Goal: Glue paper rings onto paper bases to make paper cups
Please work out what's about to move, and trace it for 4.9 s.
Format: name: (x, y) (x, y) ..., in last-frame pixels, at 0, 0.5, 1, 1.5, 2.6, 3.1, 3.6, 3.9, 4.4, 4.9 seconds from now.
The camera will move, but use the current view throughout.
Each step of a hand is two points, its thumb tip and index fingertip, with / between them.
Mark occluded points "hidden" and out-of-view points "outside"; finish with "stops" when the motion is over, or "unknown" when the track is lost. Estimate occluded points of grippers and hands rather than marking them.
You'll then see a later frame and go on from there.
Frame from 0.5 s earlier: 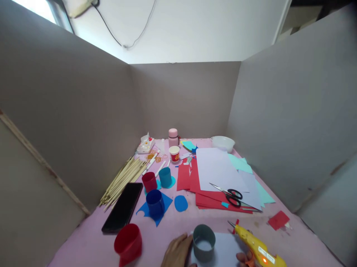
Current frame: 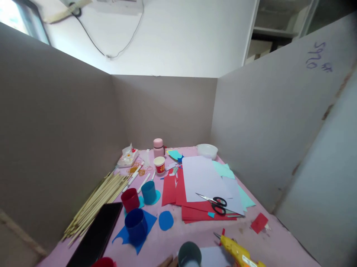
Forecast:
yellow hot glue gun: hidden (245, 259) (246, 264) (246, 260) hidden hidden hidden (233, 260) stops
grey-green paper ring: (190, 256) (190, 256) (190, 256) (194, 263) outside outside stops

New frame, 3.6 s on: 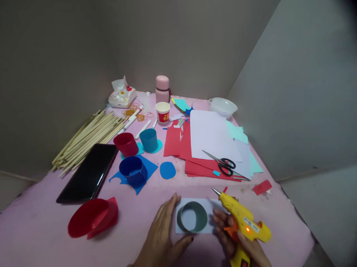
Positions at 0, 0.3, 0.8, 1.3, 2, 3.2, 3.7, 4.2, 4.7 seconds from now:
yellow hot glue gun: hidden (232, 216) (230, 216) (234, 217) (242, 218) (232, 219) (234, 223) (233, 221) (232, 219)
left hand: (184, 233)/(177, 199) (185, 234)/(177, 200) (189, 241)/(175, 201) (188, 238)/(178, 201) (201, 245)/(209, 214) (203, 225)/(176, 196) (188, 231)/(172, 198) (190, 247)/(177, 198) (199, 242)/(178, 191)

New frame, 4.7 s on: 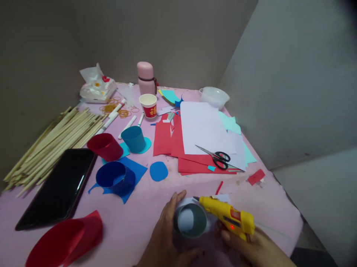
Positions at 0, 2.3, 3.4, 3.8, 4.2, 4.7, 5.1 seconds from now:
yellow hot glue gun: (230, 217) hidden (207, 229) (204, 227) (204, 224) (203, 223) (204, 221)
grey-green paper ring: (190, 220) (163, 164) (168, 174) stops
left hand: (197, 247)/(170, 196) (175, 177)/(189, 173) (174, 239)/(176, 204) (172, 235)/(177, 204) stops

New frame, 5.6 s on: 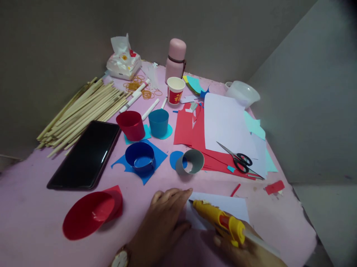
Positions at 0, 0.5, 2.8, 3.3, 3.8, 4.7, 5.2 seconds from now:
yellow hot glue gun: (222, 220) (224, 219) (216, 226) hidden hidden (232, 225) (233, 225)
right hand: (212, 238)/(203, 230) (216, 236)/(209, 230) (212, 247)/(205, 237) unknown

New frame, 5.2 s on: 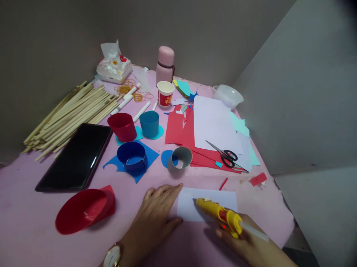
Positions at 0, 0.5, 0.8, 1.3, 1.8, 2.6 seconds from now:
yellow hot glue gun: (220, 214) (222, 229) (215, 231) (213, 231) (205, 214) (223, 222)
right hand: (214, 229)/(207, 221) (217, 248)/(213, 245) (210, 252)/(206, 247) (206, 253)/(200, 244) (199, 232)/(196, 229) (216, 239)/(206, 225)

